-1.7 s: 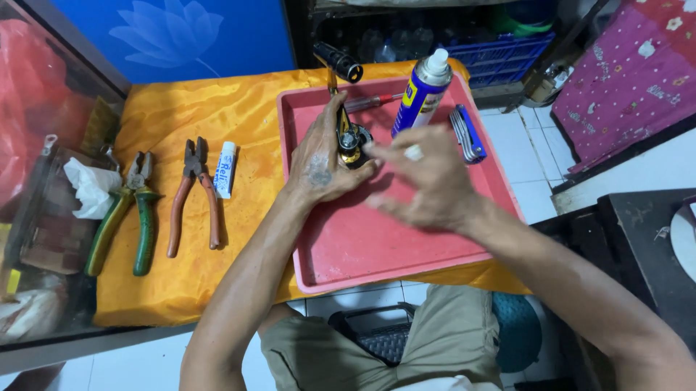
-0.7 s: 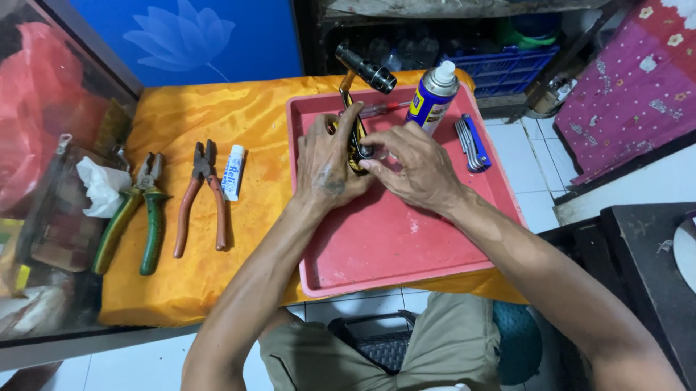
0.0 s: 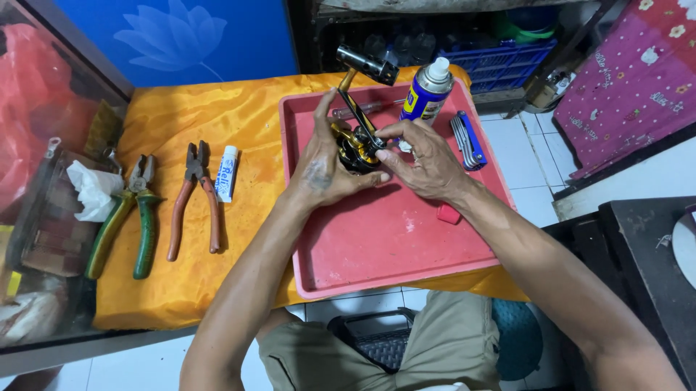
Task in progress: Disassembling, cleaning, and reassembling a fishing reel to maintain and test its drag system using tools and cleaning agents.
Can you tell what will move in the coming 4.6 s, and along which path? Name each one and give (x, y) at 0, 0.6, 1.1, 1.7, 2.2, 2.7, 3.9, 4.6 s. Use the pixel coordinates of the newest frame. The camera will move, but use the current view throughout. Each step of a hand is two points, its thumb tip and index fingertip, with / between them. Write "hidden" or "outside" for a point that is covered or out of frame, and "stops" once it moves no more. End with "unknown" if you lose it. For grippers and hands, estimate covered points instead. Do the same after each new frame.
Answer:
black and gold fishing reel: (357, 150) (355, 152) (352, 150) (349, 148) (347, 151) (348, 150) (352, 169) (361, 179)
small crumpled tissue wad: (405, 146) (407, 152) (409, 153) (407, 148) (404, 154) (412, 160) (406, 154) (405, 156)
left hand: (387, 179)/(334, 88) (387, 178)/(360, 107) (374, 168)/(358, 108) (378, 164)/(356, 109) (376, 163)/(353, 97) (377, 162)/(353, 102) (347, 139)/(310, 101) (384, 184)/(388, 139)
right hand: (380, 153)/(378, 135) (371, 153)/(372, 142) (377, 160)/(377, 141) (377, 148)/(375, 138) (370, 154)/(363, 133) (401, 124)/(383, 126) (369, 157)/(368, 137) (370, 160)/(365, 147)

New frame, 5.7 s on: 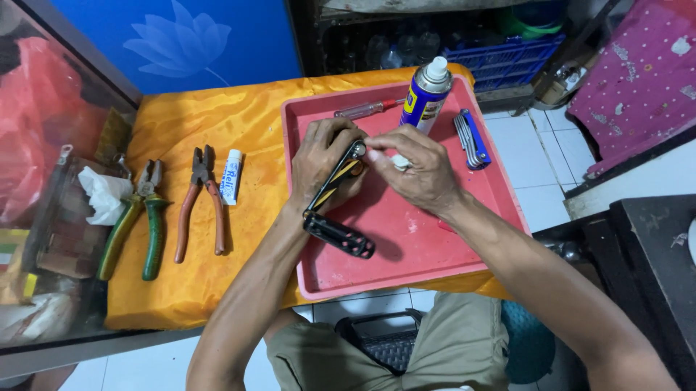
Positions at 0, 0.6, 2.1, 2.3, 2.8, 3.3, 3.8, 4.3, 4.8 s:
black and gold fishing reel: (351, 166) (352, 176) (350, 184) (352, 186) (355, 190) (347, 210) (362, 169) (356, 190) (355, 190)
blue WD-40 spray can: (425, 99) (425, 99) (425, 99) (422, 107) (412, 90) (142, 95) (140, 117) (149, 127) (149, 127)
red spray can cap: (445, 226) (445, 226) (445, 226) (445, 226) (445, 226) (445, 226) (445, 226) (429, 196) (409, 157)
small crumpled tissue wad: (401, 162) (400, 169) (457, 110) (449, 118) (441, 97) (154, 77) (157, 111) (448, 196) (428, 160)
left hand: (359, 162)/(362, 139) (381, 179)/(379, 154) (348, 173)/(378, 133) (353, 176)/(379, 139) (367, 173)/(367, 181) (370, 180)/(364, 180) (373, 181)/(360, 180) (374, 194)/(384, 148) (372, 190)/(382, 147)
right hand: (371, 154)/(364, 144) (368, 176)/(358, 169) (410, 117)/(475, 54) (408, 114)/(460, 59) (392, 91)/(424, 58) (114, 116)/(112, 47) (114, 137)/(136, 62) (419, 217)/(425, 192) (387, 173)/(379, 150)

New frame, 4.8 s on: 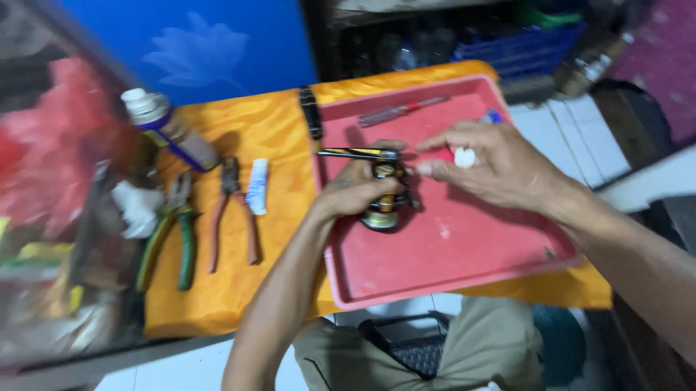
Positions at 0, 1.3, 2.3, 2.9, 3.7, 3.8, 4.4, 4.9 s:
black and gold fishing reel: (384, 190) (393, 177) (393, 178) (397, 169) (404, 170) (403, 174) (391, 169) (398, 184)
red spray can cap: (444, 155) (144, 98) (151, 98) stops
small crumpled tissue wad: (464, 157) (174, 109) (448, 122) (427, 164) (444, 167) (434, 157) (412, 157) (422, 163)
left hand: (402, 190)/(409, 146) (400, 179)/(404, 143) (406, 181)/(393, 128) (419, 186)/(412, 134) (428, 193)/(403, 118) (428, 193)/(405, 116) (426, 191)/(410, 116) (423, 194)/(406, 120)
right hand: (421, 172)/(412, 149) (131, 118)/(129, 81) (439, 129)/(438, 106) (420, 174)/(418, 160) (419, 210)/(411, 221) (441, 173)/(432, 172) (423, 182)/(406, 183) (434, 175)/(433, 161)

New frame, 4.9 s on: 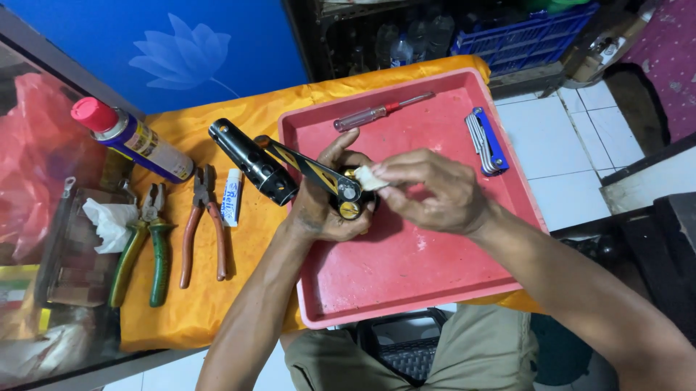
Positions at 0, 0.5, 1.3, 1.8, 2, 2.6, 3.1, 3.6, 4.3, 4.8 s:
black and gold fishing reel: (350, 198) (350, 196) (352, 195) (356, 200) (356, 199) (354, 191) (363, 187) (362, 194) (362, 199) (362, 199)
small crumpled tissue wad: (370, 177) (352, 181) (357, 177) (384, 167) (382, 169) (406, 151) (393, 154) (402, 151) (398, 153) (396, 159)
left hand: (377, 208)/(356, 131) (382, 216)/(364, 133) (374, 204)/(369, 134) (371, 208)/(373, 141) (369, 204)/(373, 138) (371, 202)/(363, 139) (386, 187)/(355, 128) (387, 192)/(354, 140) (388, 190)/(363, 148) (388, 205)/(376, 157)
right hand: (383, 190)/(379, 175) (356, 192)/(345, 183) (368, 188)/(355, 183) (373, 171)/(365, 152) (370, 175)/(362, 168) (384, 153)/(379, 146) (373, 156)/(369, 146) (386, 165)/(381, 153) (386, 163)/(380, 155) (378, 166)/(374, 158)

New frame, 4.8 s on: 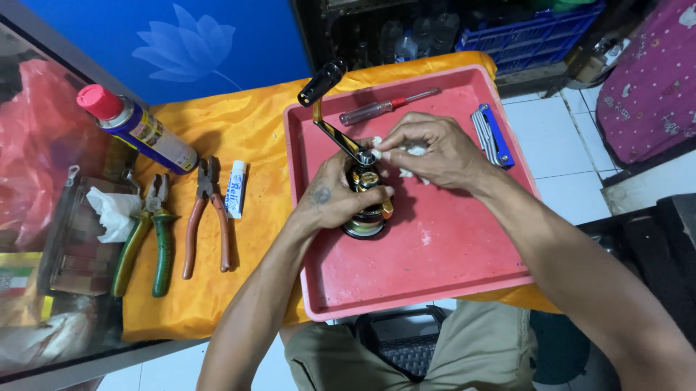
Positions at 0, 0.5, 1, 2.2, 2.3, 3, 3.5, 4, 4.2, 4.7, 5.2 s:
black and gold fishing reel: (367, 192) (367, 193) (364, 183) (356, 181) (354, 180) (354, 172) (344, 177) (356, 187) stops
small crumpled tissue wad: (402, 152) (409, 146) (388, 168) (357, 162) (358, 166) (366, 178) (417, 162) (437, 133) (447, 123) (500, 99) (457, 106)
left hand: (393, 198)/(382, 150) (389, 202)/(385, 149) (384, 195)/(369, 121) (380, 183)/(362, 163) (384, 187)/(360, 161) (385, 179)/(368, 145) (356, 172)/(344, 114) (370, 194)/(370, 133) (374, 197)/(373, 136) (374, 196)/(373, 135) (381, 196)/(376, 134)
right hand: (384, 159)/(380, 151) (392, 146)/(389, 137) (370, 166)/(364, 158) (367, 180)/(356, 179) (362, 189)/(356, 184) (370, 194)/(374, 193) (413, 174)/(402, 157) (433, 135)/(408, 122) (434, 115)/(421, 109) (497, 83)/(491, 81) (426, 96)/(425, 69)

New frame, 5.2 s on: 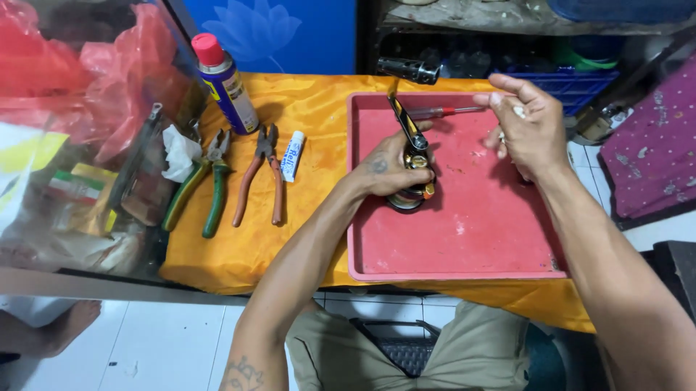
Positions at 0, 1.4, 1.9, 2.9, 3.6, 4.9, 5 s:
small crumpled tissue wad: (515, 113) hidden hidden (207, 142) stops
orange-handled pliers: (262, 167) (262, 167) (262, 167) (260, 175) (240, 189) (260, 186) (260, 186)
small white and blue tube: (291, 155) (291, 155) (291, 155) (291, 155) (291, 155) (300, 125) (301, 121)
left hand: (431, 181)/(436, 127) (426, 182)/(430, 130) (425, 180)/(429, 127) (428, 180)/(429, 128) (429, 182)/(431, 130) (413, 182)/(422, 129) (415, 182)/(425, 130)
right hand: (494, 98)/(495, 77) (193, 130)/(175, 118) (196, 149)/(195, 144) (262, 169)/(254, 148) (224, 154)/(228, 145) (266, 133)/(249, 120) (293, 132)/(271, 77)

